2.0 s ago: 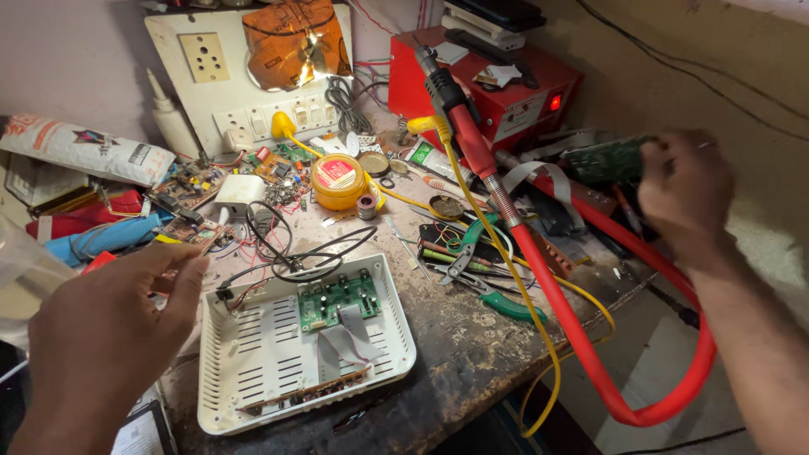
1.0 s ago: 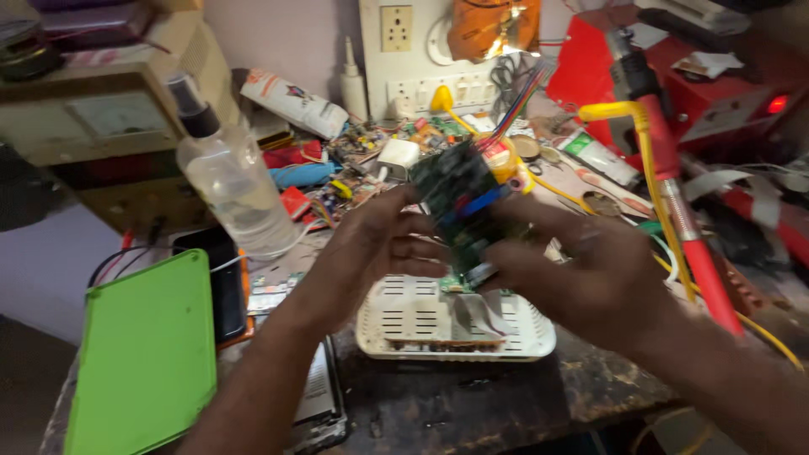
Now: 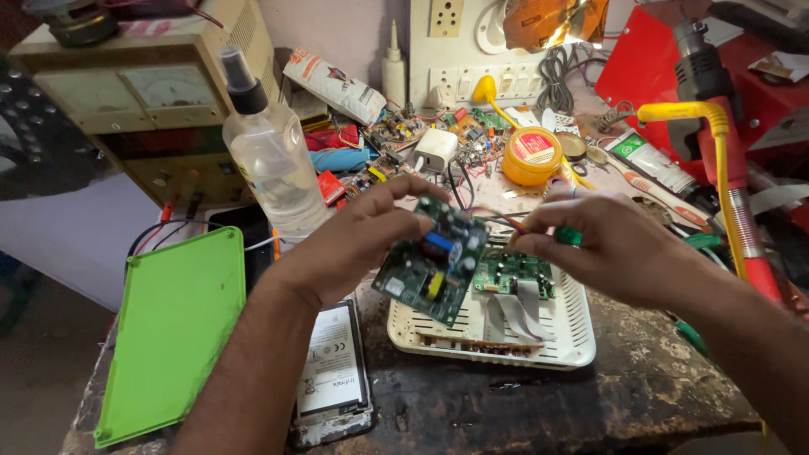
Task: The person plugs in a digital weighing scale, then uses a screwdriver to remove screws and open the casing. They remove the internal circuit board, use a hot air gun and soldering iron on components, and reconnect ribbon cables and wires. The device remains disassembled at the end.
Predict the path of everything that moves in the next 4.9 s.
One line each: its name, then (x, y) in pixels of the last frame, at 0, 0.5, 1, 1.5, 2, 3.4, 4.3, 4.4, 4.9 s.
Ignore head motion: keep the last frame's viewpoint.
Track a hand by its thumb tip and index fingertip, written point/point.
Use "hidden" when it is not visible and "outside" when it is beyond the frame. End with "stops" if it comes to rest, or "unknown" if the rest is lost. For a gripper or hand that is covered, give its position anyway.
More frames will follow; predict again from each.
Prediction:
green circuit board with rainbow ribbon cable: (431, 260) (440, 254) (448, 259) (450, 255) (460, 209) (455, 293) (438, 288) (441, 286) (450, 298)
left hand: (425, 226)/(445, 203) (434, 216)/(444, 200) (445, 229)/(452, 209) (446, 231)/(455, 205) (436, 243)/(419, 180) (408, 242)/(380, 255) (410, 308)/(421, 260) (420, 305)/(435, 258) (426, 326)/(445, 303)
right hand: (528, 246)/(524, 243) (502, 259)/(502, 267) (497, 272)/(500, 258) (497, 267)/(499, 252) (551, 243)/(546, 237) (486, 322)/(484, 299) (475, 303)/(462, 279) (460, 344)/(448, 297) (494, 297)/(489, 283)

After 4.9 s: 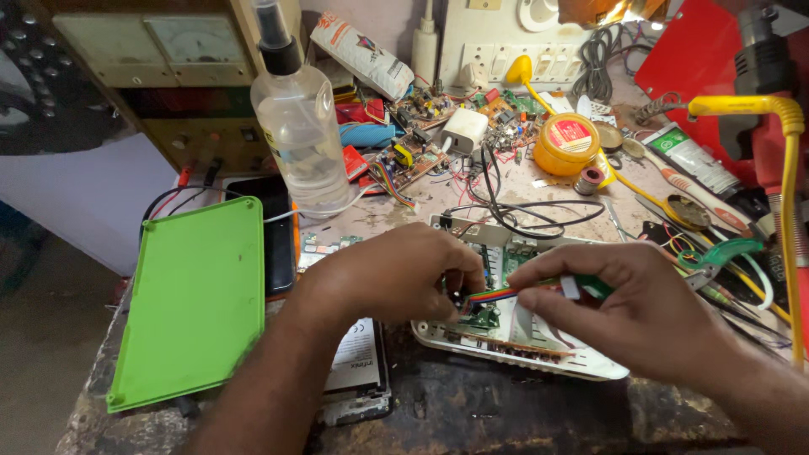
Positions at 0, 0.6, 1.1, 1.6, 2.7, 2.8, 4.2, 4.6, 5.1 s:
green circuit board with rainbow ribbon cable: (478, 293) (474, 282) (470, 283) (467, 287) (464, 280) (464, 279) (467, 272) stops
left hand: (450, 323)/(472, 299) (477, 321)/(452, 299) (483, 314)/(456, 291) (439, 316)/(458, 297) (446, 288)/(461, 246) (438, 290)/(463, 247) (449, 281)/(455, 257) stops
right hand: (527, 296)/(521, 280) (544, 287)/(546, 247) (536, 285)/(526, 262) (528, 277)/(515, 259) (525, 271)/(523, 261) (524, 272)/(524, 262) (529, 267)/(526, 255) (530, 265)/(530, 256) (529, 267)/(523, 254)

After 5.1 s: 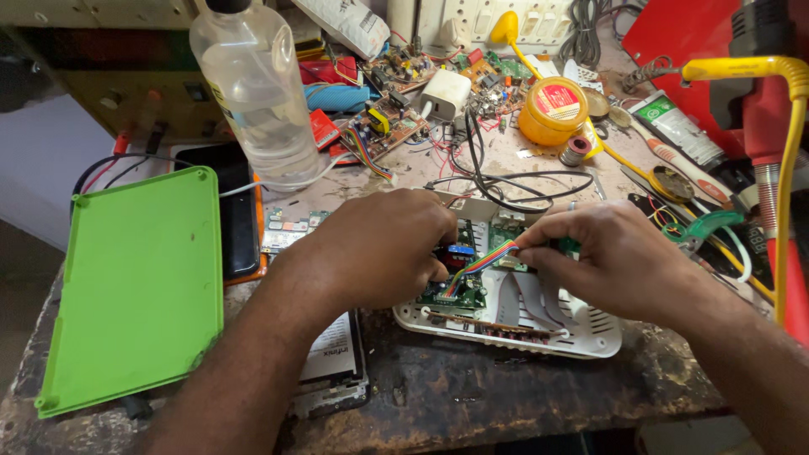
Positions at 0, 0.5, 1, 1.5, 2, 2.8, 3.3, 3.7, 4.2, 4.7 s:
right hand: (521, 262)/(515, 246) (537, 267)/(523, 245) (522, 270)/(522, 252) (524, 259)/(512, 244) (524, 257)/(512, 242) (527, 259)/(514, 241) (528, 258)/(516, 238) (528, 256)/(514, 238) (527, 259)/(514, 240) (534, 263)/(514, 242)

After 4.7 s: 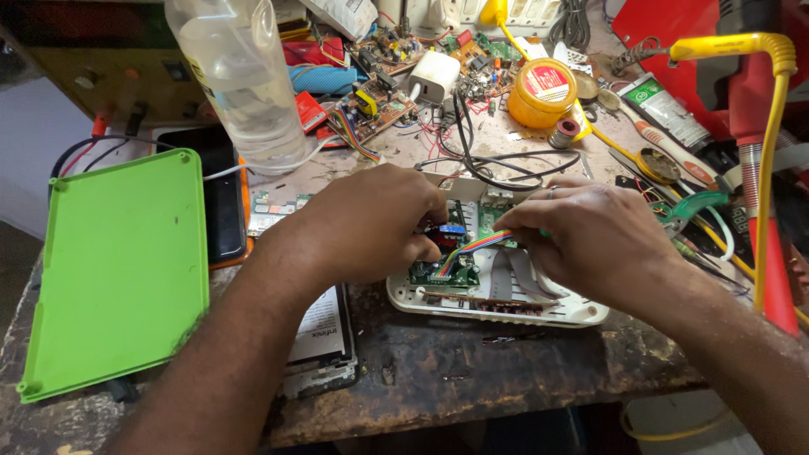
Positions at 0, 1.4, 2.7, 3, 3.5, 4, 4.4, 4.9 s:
green circuit board with rainbow ribbon cable: (446, 245) (448, 230) (464, 233) (457, 238) stops
black power cord with thin wire ends: (484, 163) (484, 163) (484, 163) (484, 163) (480, 146) (468, 125) (473, 130) (485, 152)
left hand: (428, 259)/(434, 227) (438, 246)/(434, 191) (456, 230)/(470, 207) (460, 140)/(461, 126) (431, 141)/(440, 112) (461, 175)/(456, 164) (473, 166)/(467, 163) (466, 155)/(464, 155)
right hand: (519, 243)/(499, 223) (523, 187)/(519, 167) (554, 178)/(552, 167) (601, 160)/(584, 131) (492, 191)/(482, 176) (483, 164)/(476, 152) (493, 161)/(489, 151) (528, 131)/(525, 127)

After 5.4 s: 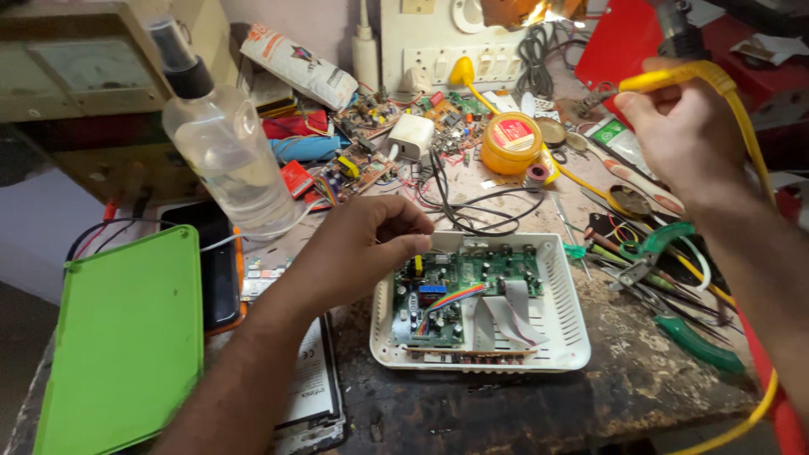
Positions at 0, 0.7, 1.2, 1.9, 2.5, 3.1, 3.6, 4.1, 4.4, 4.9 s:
yellow soldering iron: (637, 83) (745, 167) (725, 164) (595, 212) (591, 215) (593, 214) (647, 199) (736, 60) (691, 112) (686, 62)
left hand: (424, 246)/(425, 236) (423, 250)/(418, 243) (422, 249)/(419, 242) (424, 246)/(423, 240) (424, 247)/(423, 240) (425, 244)/(422, 239) (422, 246)/(420, 238) (412, 258)/(410, 250) stops
right hand: (615, 95)/(648, 72) (764, 162)/(760, 177) (704, 168)/(697, 181) (608, 198)/(612, 204) (602, 197)/(603, 202) (603, 195)/(607, 202) (672, 184)/(663, 186) (780, 48)/(777, 53) (728, 92)/(724, 93) (676, 47)/(688, 68)

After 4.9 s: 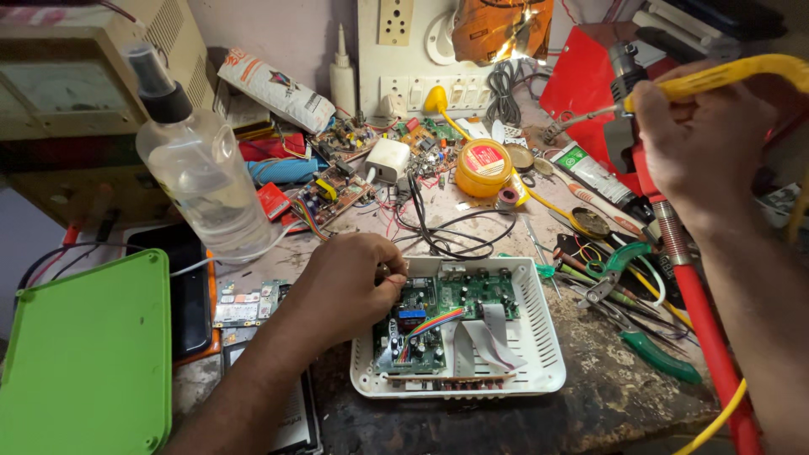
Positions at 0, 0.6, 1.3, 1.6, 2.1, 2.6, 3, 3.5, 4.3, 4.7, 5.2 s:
yellow soldering iron: (645, 99) (627, 91) (589, 143) stops
black power cord with thin wire ends: (440, 234) (437, 235) (420, 242) stops
left hand: (398, 282)/(398, 273) (393, 285)/(394, 277) (395, 307)/(401, 276) (398, 306)/(397, 288) (398, 314)/(391, 286) (410, 328)/(393, 279) outside/(792, 395) outside outside outside outside
right hand: (640, 89)/(651, 107) (616, 85)/(628, 105) outside outside outside outside outside outside outside outside outside

